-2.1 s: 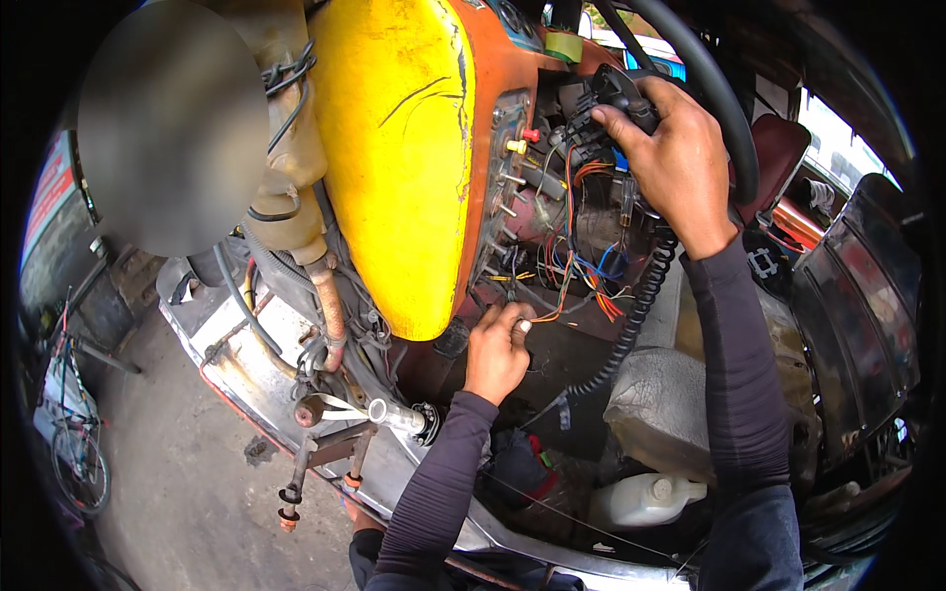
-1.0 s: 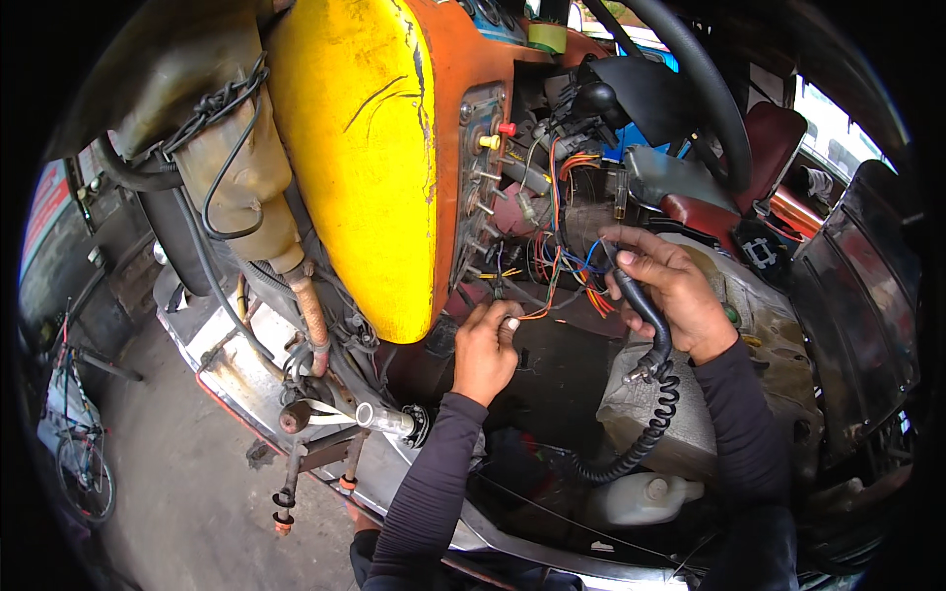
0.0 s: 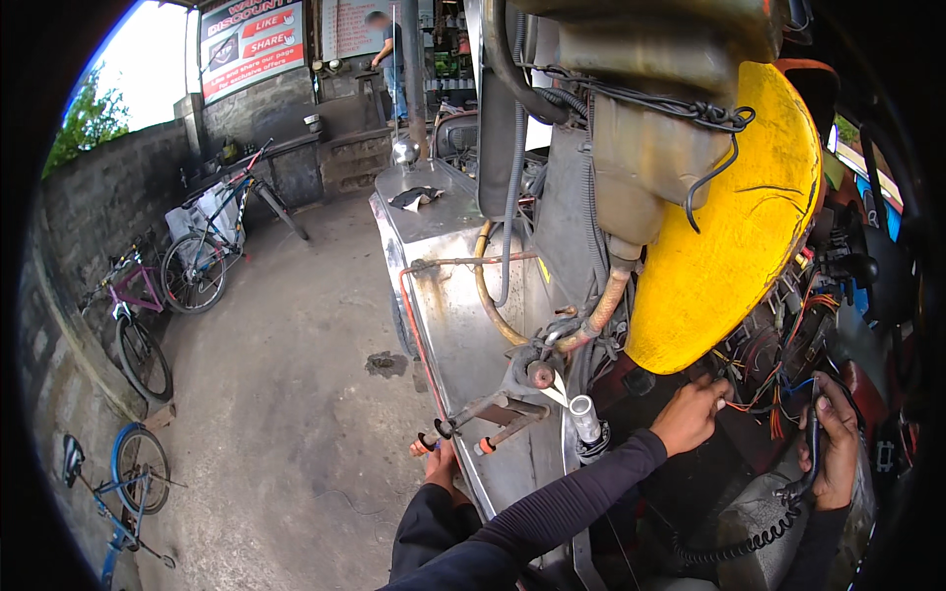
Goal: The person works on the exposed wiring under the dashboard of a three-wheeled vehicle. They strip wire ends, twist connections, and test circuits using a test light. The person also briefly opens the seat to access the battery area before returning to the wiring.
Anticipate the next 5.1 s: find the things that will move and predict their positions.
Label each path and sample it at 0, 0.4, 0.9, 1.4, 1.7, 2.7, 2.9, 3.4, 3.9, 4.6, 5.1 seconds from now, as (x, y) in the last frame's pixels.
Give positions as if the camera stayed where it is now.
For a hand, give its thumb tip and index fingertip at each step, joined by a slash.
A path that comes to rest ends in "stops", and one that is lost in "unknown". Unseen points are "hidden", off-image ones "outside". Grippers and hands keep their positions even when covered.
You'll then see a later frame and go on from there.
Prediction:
black test light with coiled cord: (814, 443) (811, 444) (812, 436) (806, 448) (831, 434) (874, 338) (882, 334) (823, 438) (818, 434) (819, 437) (866, 401)
black switch stalk with knob: (854, 267) (854, 267) (854, 267) (854, 267) (854, 267) (864, 262) (876, 261) stops
right hand: (825, 395)/(818, 375) (824, 395)/(817, 374) (825, 395)/(821, 371) (818, 404)/(809, 376) (830, 394)/(836, 360) (860, 296)/(867, 246) (872, 288)/(879, 247) (824, 396)/(815, 366) (822, 392)/(810, 367) (827, 391)/(818, 372) (864, 353)/(872, 315)

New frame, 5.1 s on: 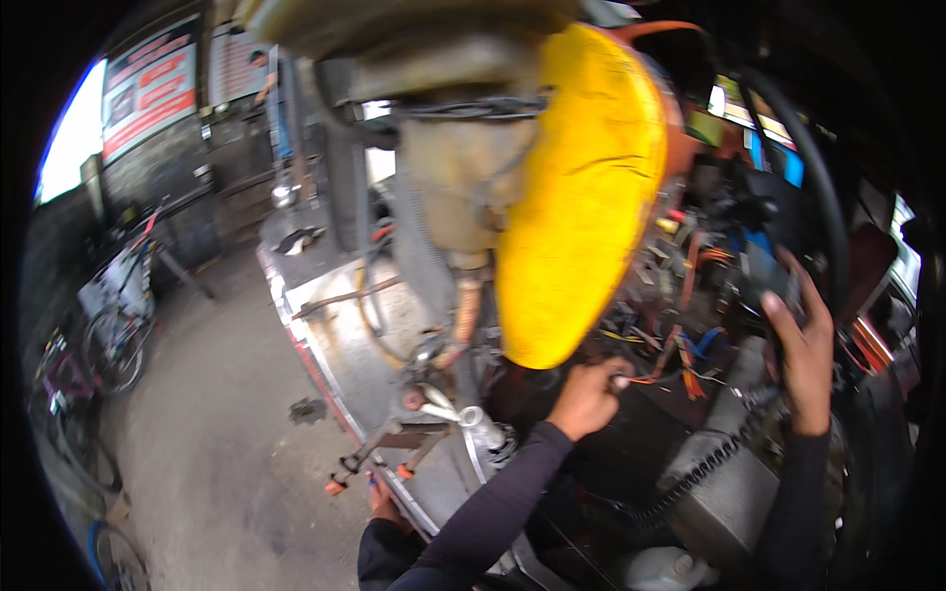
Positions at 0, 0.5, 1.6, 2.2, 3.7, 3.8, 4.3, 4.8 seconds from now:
black test light with coiled cord: (774, 343) (754, 297) (816, 396) (812, 445) stops
right hand: (763, 294)/(767, 255) (762, 259)/(763, 218) (811, 364)/(814, 366) (629, 418)/(623, 382) (630, 390)/(632, 379) stops

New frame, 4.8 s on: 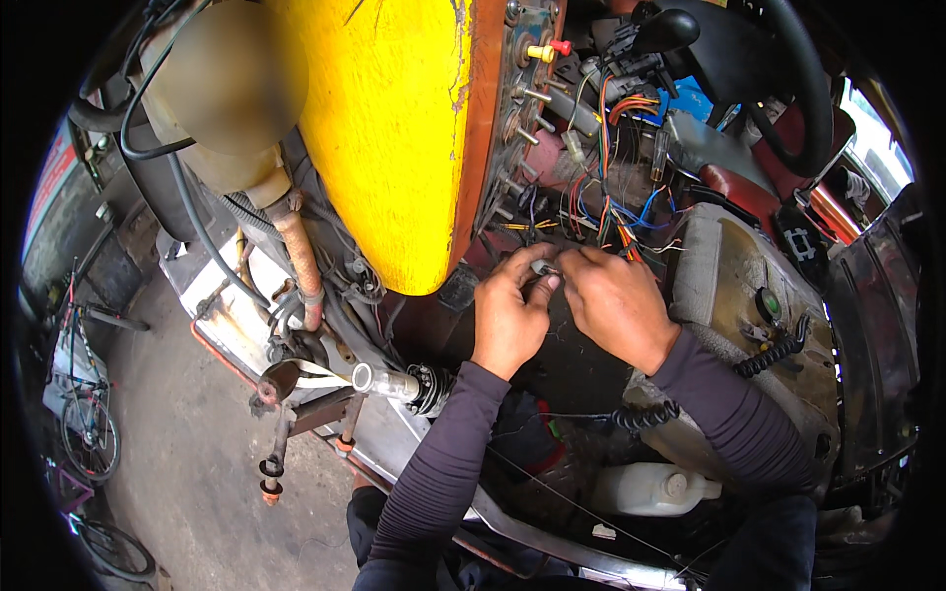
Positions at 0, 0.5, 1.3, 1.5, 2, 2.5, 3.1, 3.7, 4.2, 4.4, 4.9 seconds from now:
small grey wire connector: (541, 267) (531, 288) (526, 299) stops
left hand: (552, 280)/(547, 251) (539, 303)/(537, 265) (486, 394)/(474, 361) (486, 445)/(479, 414) (520, 496)/(516, 480) (472, 514)/(488, 483) (784, 492)/(788, 472) (807, 454)/(816, 440) (779, 463)/(786, 455) (790, 453)/(796, 446) (797, 448)/(802, 441)
right hand: (573, 284)/(569, 266) (586, 292)/(580, 265) (693, 248)/(676, 237) (686, 296)/(670, 284) (591, 501)/(601, 488) (565, 504)/(584, 506) (588, 509)/(601, 494) unknown

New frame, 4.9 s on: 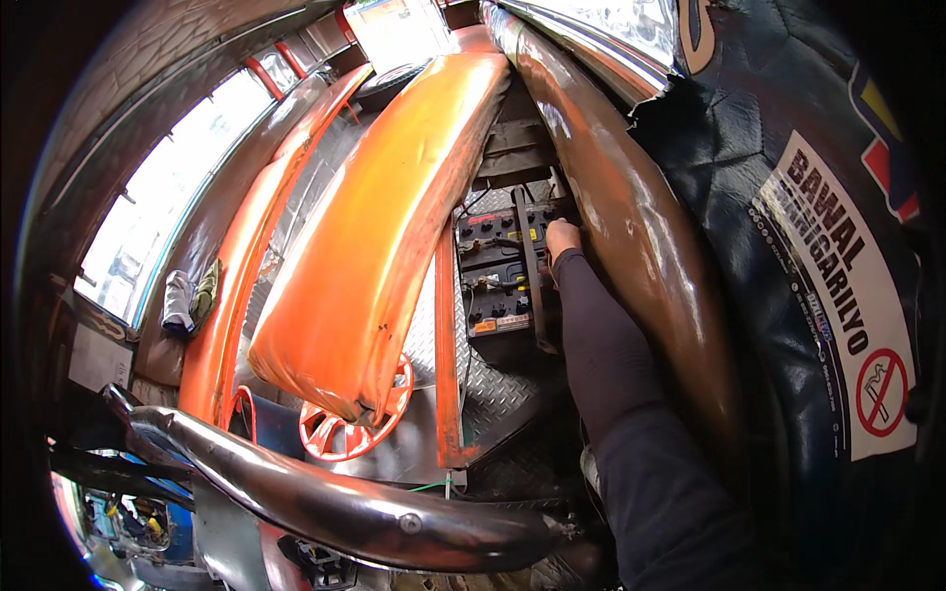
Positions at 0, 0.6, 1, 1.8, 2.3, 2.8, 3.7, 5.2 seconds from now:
left hand: (540, 562)/(530, 554) (538, 556)/(528, 549) (539, 554)/(528, 546) (564, 590)/(556, 582) outside outside outside outside
right hand: (546, 217)/(552, 231) (560, 218)/(553, 233) stops

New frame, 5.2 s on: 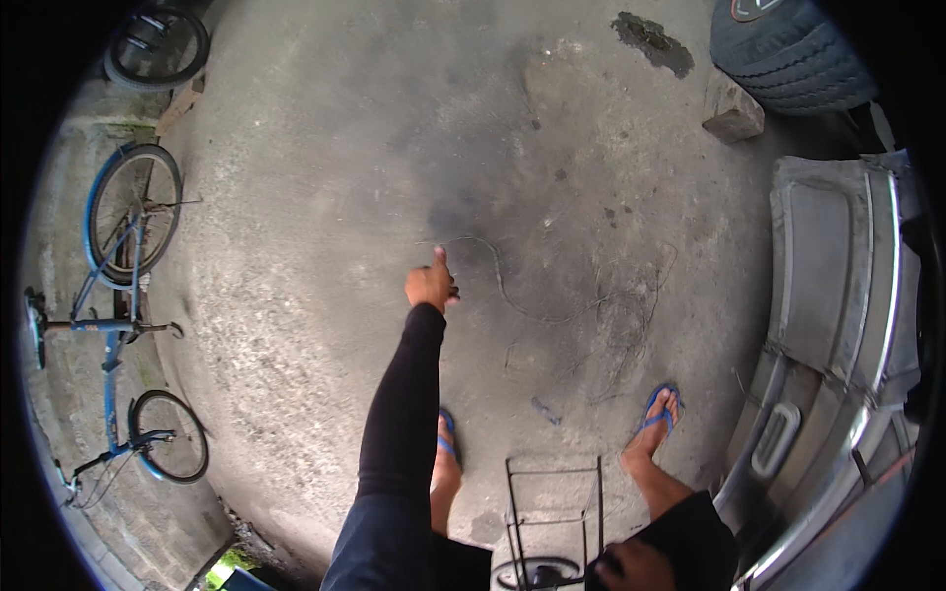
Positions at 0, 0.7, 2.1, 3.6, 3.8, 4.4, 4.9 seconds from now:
left hand: (444, 250)/(449, 276) outside/(687, 568) unknown
right hand: (598, 567)/(606, 547) outside unknown

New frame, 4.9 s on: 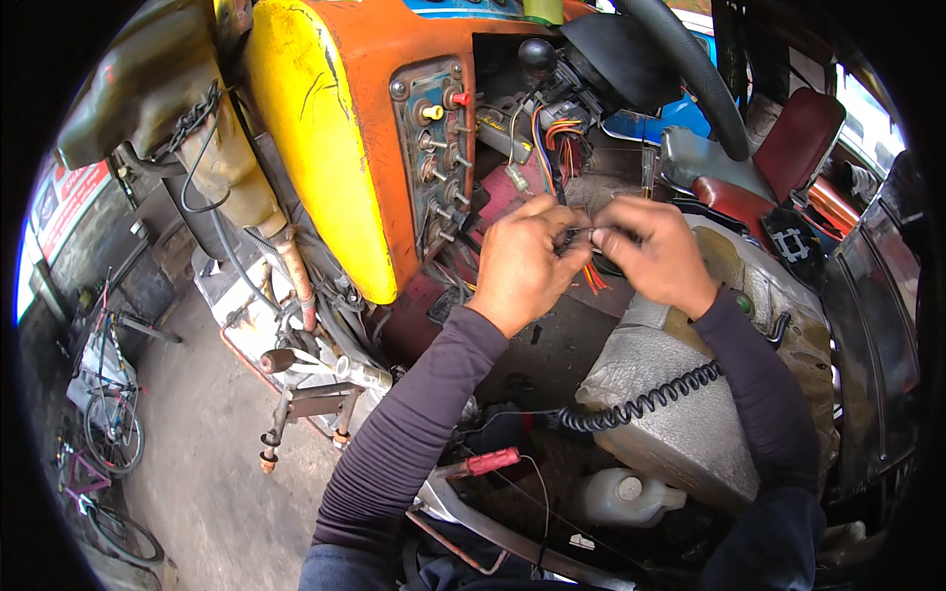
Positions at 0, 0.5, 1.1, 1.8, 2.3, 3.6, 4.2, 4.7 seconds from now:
small grey wire connector: hidden hidden hidden hidden hidden (493, 317) (510, 314) (526, 280)
bundle of coloured wires: (581, 245) (580, 244) (577, 247) (579, 245) (575, 244) (550, 228) (541, 231) (542, 225)
long thin grey wire: hidden hidden hidden hidden (497, 356) (487, 337) stops
left hand: (579, 246)/(580, 221) (570, 245)/(568, 222) (570, 245)/(572, 230) (572, 248)/(567, 233) (545, 277)/(539, 235) (504, 317)/(481, 316) (508, 300)/(508, 303) (506, 270)/(517, 268)
right hand: (602, 241)/(600, 227) (618, 245)/(596, 219) (600, 228)/(597, 236) (582, 234)/(584, 228) (620, 240)/(625, 232) (537, 272)/(533, 264) (534, 261)/(534, 255) (547, 270)/(542, 262)

